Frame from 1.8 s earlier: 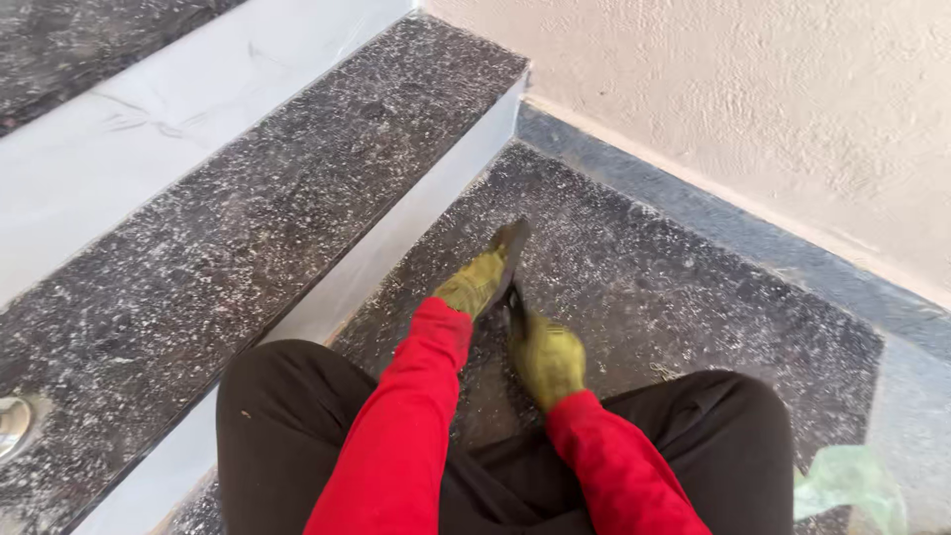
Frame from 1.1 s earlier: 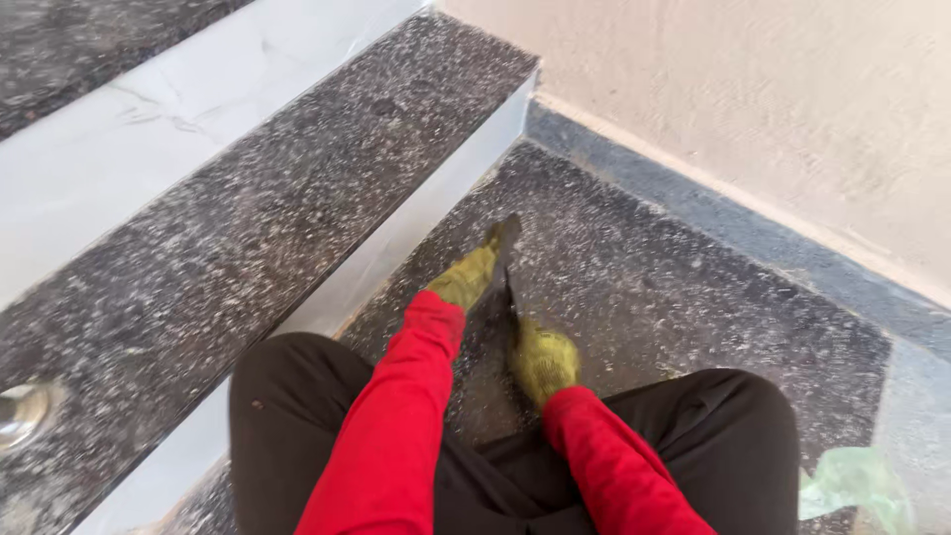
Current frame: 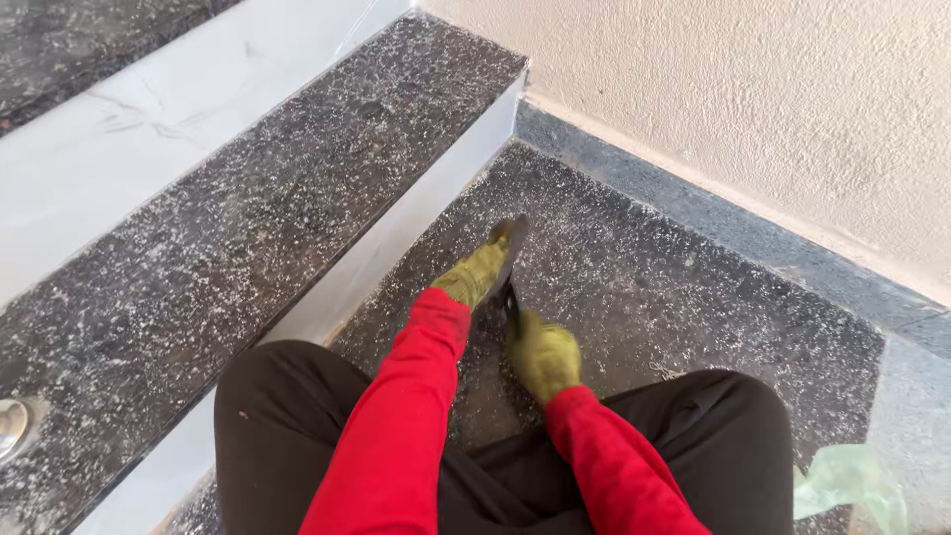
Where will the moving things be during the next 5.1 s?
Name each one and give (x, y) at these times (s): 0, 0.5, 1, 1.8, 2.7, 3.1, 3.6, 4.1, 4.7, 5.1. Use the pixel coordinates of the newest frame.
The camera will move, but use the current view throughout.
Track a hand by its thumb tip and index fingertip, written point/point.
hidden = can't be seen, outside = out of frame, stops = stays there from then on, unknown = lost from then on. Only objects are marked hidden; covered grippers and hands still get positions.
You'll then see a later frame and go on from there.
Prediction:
metal knife: hidden hidden hidden hidden (477, 285) (479, 287) (497, 311) (489, 292) (484, 298) (480, 305)
dark green sharpening disc: (513, 308) (512, 302) (511, 302) (515, 301) (511, 298) (520, 288) (529, 292) (508, 306) (524, 278) (493, 297)
right hand: (516, 315)/(525, 309) (517, 319)/(528, 320) (518, 315)/(528, 307) (520, 311)/(524, 307) (514, 319)/(505, 292) (515, 313)/(509, 277) (531, 306)/(525, 269) (536, 316)/(509, 284) (524, 286)/(502, 265) (509, 298)/(482, 278)

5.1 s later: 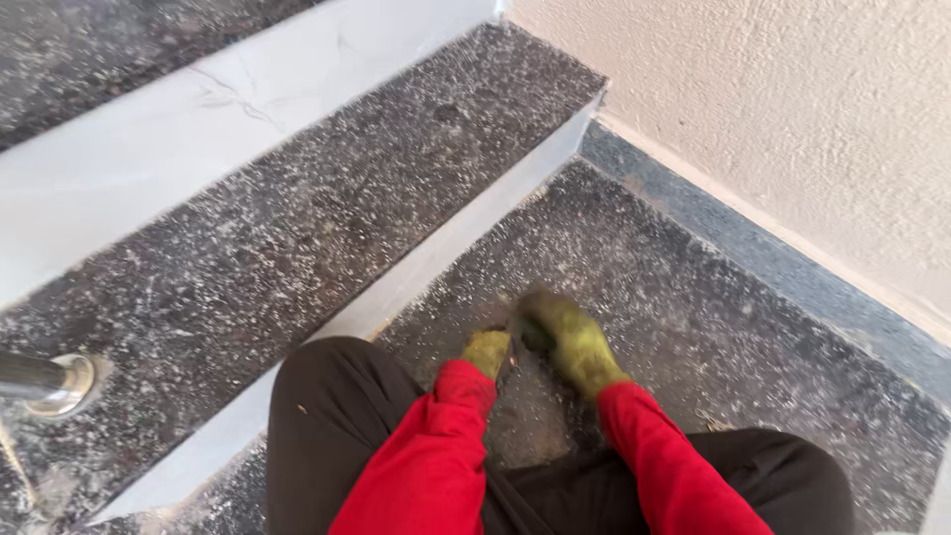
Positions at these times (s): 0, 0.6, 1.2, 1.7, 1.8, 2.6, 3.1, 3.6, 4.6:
metal knife: (513, 327) (522, 321) (510, 321) (513, 319) (505, 322) (533, 362) hidden hidden (539, 357)
dark green sharpening disc: (535, 324) (555, 307) (544, 321) (551, 320) (535, 333) (571, 324) (550, 334) (547, 335) (554, 329)
left hand: (523, 341)/(507, 339) (519, 339)/(507, 342) (504, 323)/(498, 331) (497, 324)/(492, 334) (496, 324)/(492, 334) (543, 354)/(542, 364) (542, 385)/(537, 385) (543, 373)/(536, 376) (540, 373)/(535, 372)
right hand: (551, 327)/(525, 303) (579, 327)/(556, 294) (575, 337)/(544, 305) (576, 342)/(560, 311) (572, 336)/(552, 310) (552, 325)/(546, 308) (556, 345)/(536, 321) (558, 336)/(547, 308) (569, 336)/(551, 305)

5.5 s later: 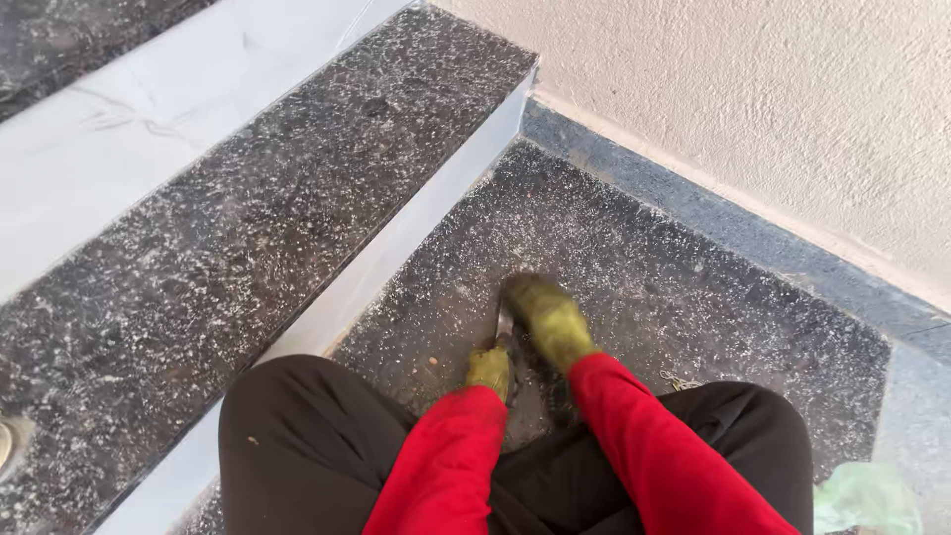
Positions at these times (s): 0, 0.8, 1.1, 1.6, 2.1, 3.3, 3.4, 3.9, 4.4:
metal knife: (504, 325) (504, 324) (505, 325) (513, 334) (509, 325) (468, 317) stops
dark green sharpening disc: (523, 296) (525, 293) (529, 293) (523, 304) (545, 295) (499, 327) (521, 303) (529, 295) (519, 298)
left hand: (503, 336)/(492, 354) (505, 344)/(499, 357) (506, 358)/(498, 348) (524, 354)/(521, 361) (508, 367)/(505, 363) (458, 334)/(456, 346) (456, 337)/(451, 349) stops
right hand: (529, 317)/(504, 288) (527, 307)/(506, 286) (532, 307)/(511, 282) (524, 315)/(512, 290) (547, 309)/(512, 284) (529, 320)/(503, 294) (533, 321)/(510, 288) (535, 308)/(508, 282) (526, 316)/(506, 288)

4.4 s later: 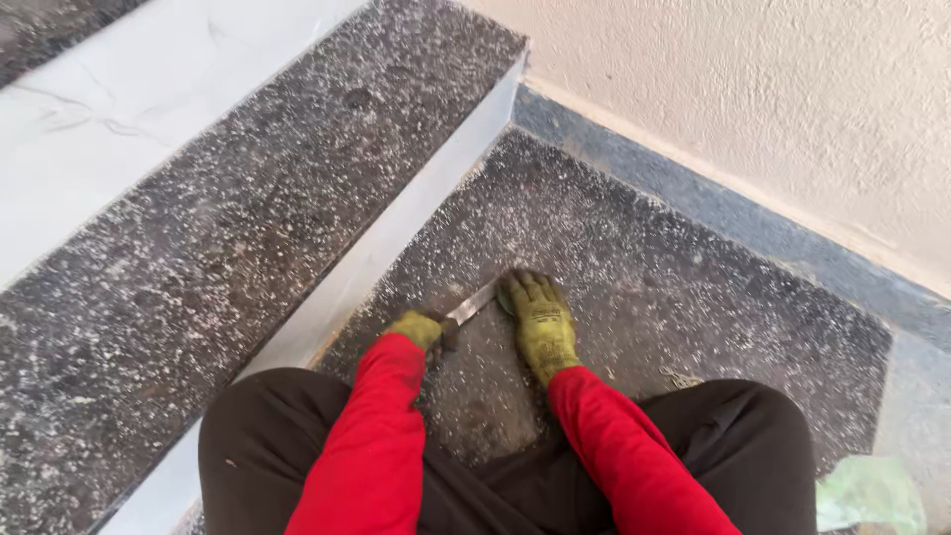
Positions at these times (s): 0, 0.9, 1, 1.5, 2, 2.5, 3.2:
metal knife: (468, 308) (494, 341) (493, 344) (501, 347) (493, 343) (455, 316) (470, 306)
dark green sharpening disc: (516, 294) (504, 310) (501, 316) (507, 317) (516, 319) (490, 328) (519, 322)
left hand: (453, 332)/(446, 348) (506, 367)/(501, 363) (505, 367)/(501, 363) (502, 369)/(502, 358) (499, 333)/(501, 353) (444, 314)/(429, 326) (445, 314)/(423, 318)
right hand: (523, 313)/(502, 284) (507, 310)/(496, 286) (506, 316)/(496, 292) (515, 313)/(501, 288) (531, 326)/(502, 305) (514, 346)/(489, 311) (489, 349)/(496, 304)

